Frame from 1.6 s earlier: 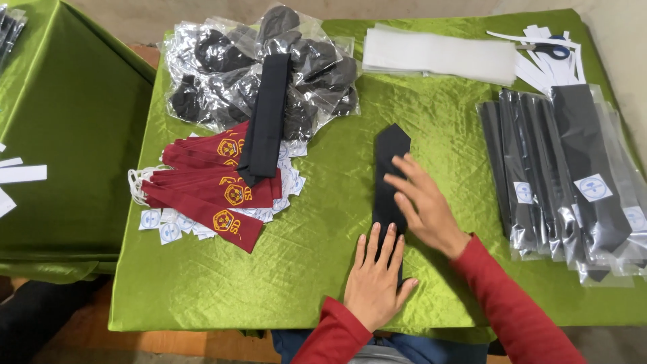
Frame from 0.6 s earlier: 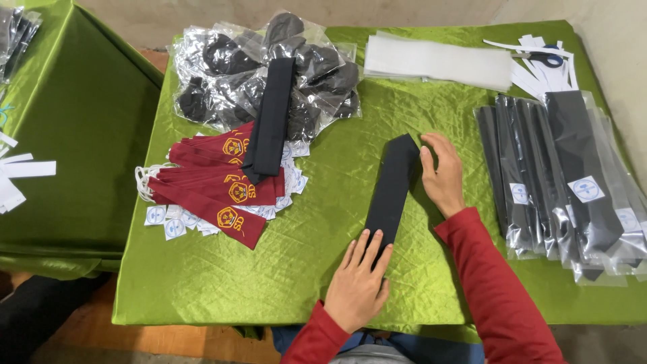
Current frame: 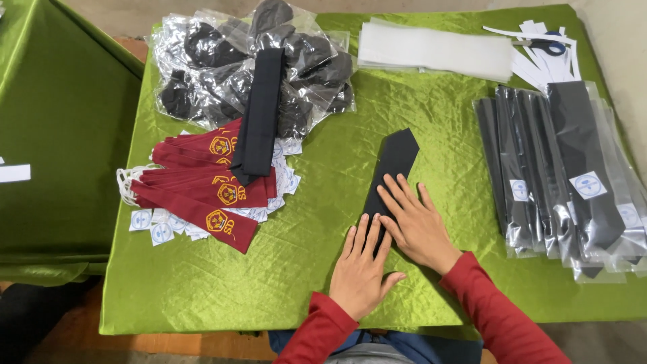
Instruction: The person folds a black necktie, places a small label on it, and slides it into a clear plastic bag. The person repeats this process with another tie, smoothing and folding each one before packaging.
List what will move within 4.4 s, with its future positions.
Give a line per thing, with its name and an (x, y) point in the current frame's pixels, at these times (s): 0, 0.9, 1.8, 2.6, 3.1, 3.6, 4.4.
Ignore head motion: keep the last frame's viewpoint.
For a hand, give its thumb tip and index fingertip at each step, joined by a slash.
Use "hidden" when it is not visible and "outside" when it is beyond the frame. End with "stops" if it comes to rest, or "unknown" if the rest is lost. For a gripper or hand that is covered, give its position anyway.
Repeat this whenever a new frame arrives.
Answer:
black necktie: (382, 200) (382, 203) (381, 207) (377, 215) (393, 214) (393, 205) (395, 197)
left hand: (407, 273)/(389, 228) (412, 284)/(387, 228) (403, 312)/(381, 253) (382, 333)/(373, 292) (386, 295)/(388, 269) (384, 281)/(407, 269) (292, 187)/(286, 187)
right hand: (381, 218)/(378, 186) (379, 224)/(374, 194) (393, 160)/(398, 130) (432, 130)/(433, 112) (465, 122)/(451, 121) (458, 124)/(446, 123) (456, 125)/(445, 123)

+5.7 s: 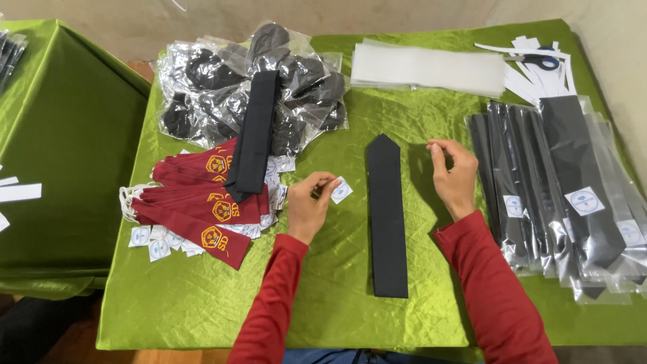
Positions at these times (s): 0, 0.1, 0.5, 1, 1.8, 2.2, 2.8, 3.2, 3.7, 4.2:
small white label with blue logo: (340, 190) (358, 176) (380, 175) (384, 166) stops
clear plastic bag: hidden hidden hidden hidden hidden hidden (408, 65) (397, 86) (403, 86) (405, 85)
left hand: (339, 182)/(334, 183) (358, 167)/(356, 167) (382, 163)/(383, 155) (358, 159)/(358, 150) (322, 148)/(324, 140) (318, 146)/(319, 140) (318, 145)/(320, 138) (320, 146)/(323, 139) (328, 148)/(331, 142) (333, 151)/(338, 145)
right hand: (435, 146)/(426, 143) (418, 152)/(412, 149) (386, 167)/(388, 171) (392, 160)/(397, 166) (449, 107)/(447, 108) (459, 92)/(457, 78) (431, 92)/(442, 96) (427, 86)/(415, 94) (423, 129)/(433, 132) (426, 126)/(442, 128)

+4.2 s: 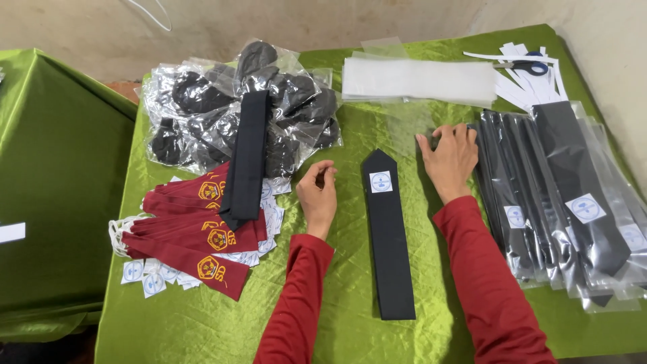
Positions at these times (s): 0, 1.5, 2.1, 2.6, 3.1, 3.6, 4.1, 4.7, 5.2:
clear plastic bag: (397, 98) (371, 100) (371, 100) (372, 98) (366, 98) (362, 98) stops
left hand: (329, 170)/(333, 164) (370, 144)/(360, 125) (379, 152)/(366, 134) (362, 145)/(360, 141) (363, 147)/(361, 145) (351, 141)/(351, 139) (356, 143)/(353, 139) (359, 144)/(355, 140) (361, 147)/(356, 141)
right hand: (420, 138)/(437, 139) (394, 134)/(401, 132) (393, 133)/(399, 133) (387, 138)/(393, 132) (392, 147)/(402, 135) (382, 172)/(398, 164) (382, 175)/(393, 172) (375, 173)/(385, 172) (380, 157)/(404, 137)

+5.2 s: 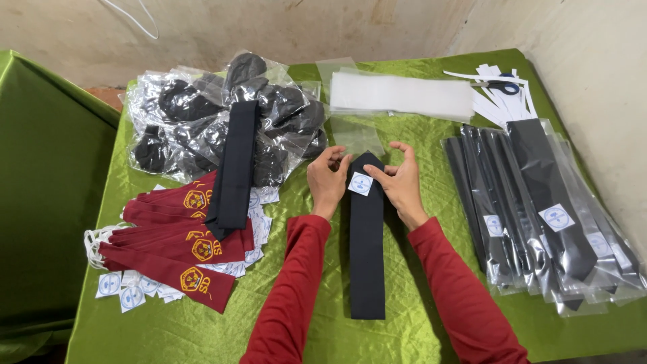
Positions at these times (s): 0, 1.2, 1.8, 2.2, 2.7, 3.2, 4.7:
small white label with blue logo: (360, 184) (364, 186) (357, 189) (360, 187) (363, 187) (360, 184) (354, 197)
clear plastic bag: (349, 111) (348, 116) (344, 122) (355, 127) (357, 129) (356, 132) (361, 206)
left hand: (349, 157)/(345, 151) (354, 166)/(329, 142) (352, 167)/(337, 142) (341, 159)/(341, 144) (325, 151)/(338, 143) (341, 152)/(347, 143) (365, 255)/(347, 221)
right hand: (368, 167)/(391, 149) (368, 166)/(371, 166) (376, 194)/(384, 171) (374, 191)/(384, 188) (369, 196)/(372, 194) (365, 195)/(370, 186) (395, 313)/(375, 289)

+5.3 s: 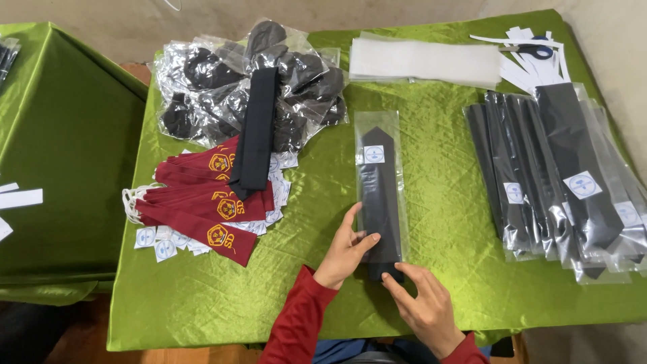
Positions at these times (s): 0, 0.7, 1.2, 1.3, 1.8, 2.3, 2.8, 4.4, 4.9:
black necktie: (380, 204) (380, 202) (381, 205) (380, 206) (386, 199) (456, 232) (390, 217) (572, 159) (551, 162)
small white label with blue logo: (374, 155) (371, 151) (372, 152) (371, 152) (371, 148) (378, 206) (388, 280) hidden hidden
clear plastic bag: (379, 186) (380, 198) (381, 201) (380, 201) (385, 196) (456, 229) (390, 222) (572, 163) (552, 165)
left hand: (378, 232)/(360, 201) (380, 252)/(360, 218) (382, 268)/(366, 235) (382, 269)/(365, 237) (400, 266)/(380, 237) (392, 261)/(364, 218) (398, 258)/(380, 228) unknown
right hand: (391, 282)/(384, 275) (390, 274)/(392, 264) (392, 273)/(391, 268) (391, 274)/(390, 270) (408, 263)/(421, 246) (530, 252)/(547, 226) (412, 202)/(410, 169) (524, 150)/(552, 121) (521, 150)/(545, 124)

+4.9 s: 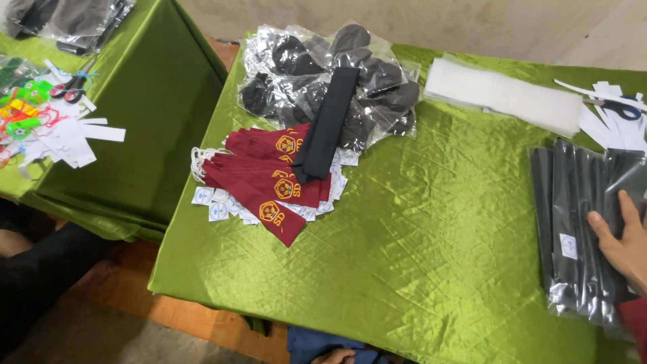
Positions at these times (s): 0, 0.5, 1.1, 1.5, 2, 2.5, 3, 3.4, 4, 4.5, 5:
black necktie: (631, 233) (643, 246) stops
clear plastic bag: (631, 237) (644, 250) stops
black necktie: (330, 122) (330, 122) (335, 127) (362, 142) (382, 248) (354, 243) (356, 244) (354, 244) (363, 229) (376, 219) (366, 221)
right hand: (594, 213)/(625, 193) (577, 253)/(583, 232) (465, 305)/(461, 308) (415, 268)/(396, 254) (473, 141)/(468, 125) (536, 150)/(525, 140) (445, 225)/(451, 198) (448, 224)/(450, 204) (506, 208)/(498, 200) (508, 183)/(513, 183) (488, 190)/(496, 171)

